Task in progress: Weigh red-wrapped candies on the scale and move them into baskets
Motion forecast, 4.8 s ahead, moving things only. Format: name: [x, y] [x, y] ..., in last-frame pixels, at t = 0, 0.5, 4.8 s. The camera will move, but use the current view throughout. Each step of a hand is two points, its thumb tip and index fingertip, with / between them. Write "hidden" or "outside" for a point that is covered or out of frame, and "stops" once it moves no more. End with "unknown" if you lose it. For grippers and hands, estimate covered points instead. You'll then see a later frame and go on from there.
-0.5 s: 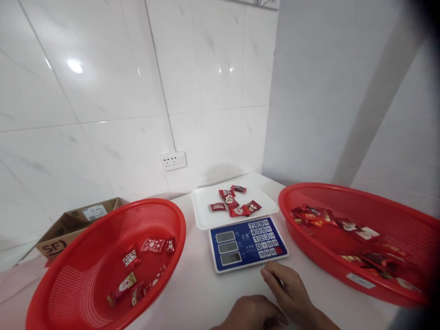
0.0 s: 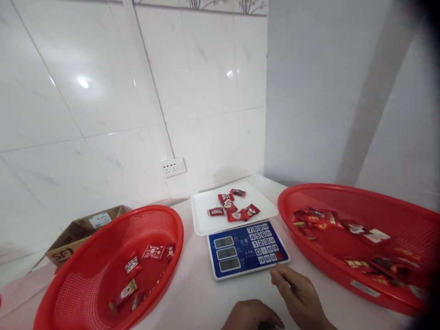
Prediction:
right hand: [271, 271]/[276, 289] [271, 272]/[274, 291] [221, 315]/[210, 311]

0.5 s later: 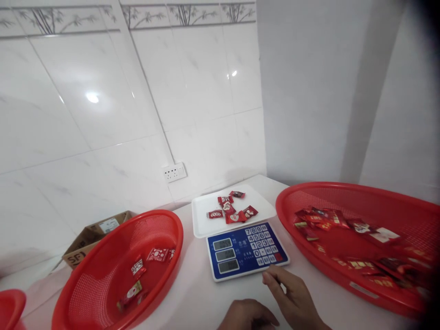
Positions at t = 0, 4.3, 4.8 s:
right hand: [264, 273]/[268, 292] [219, 315]/[209, 311] [219, 315]/[209, 312]

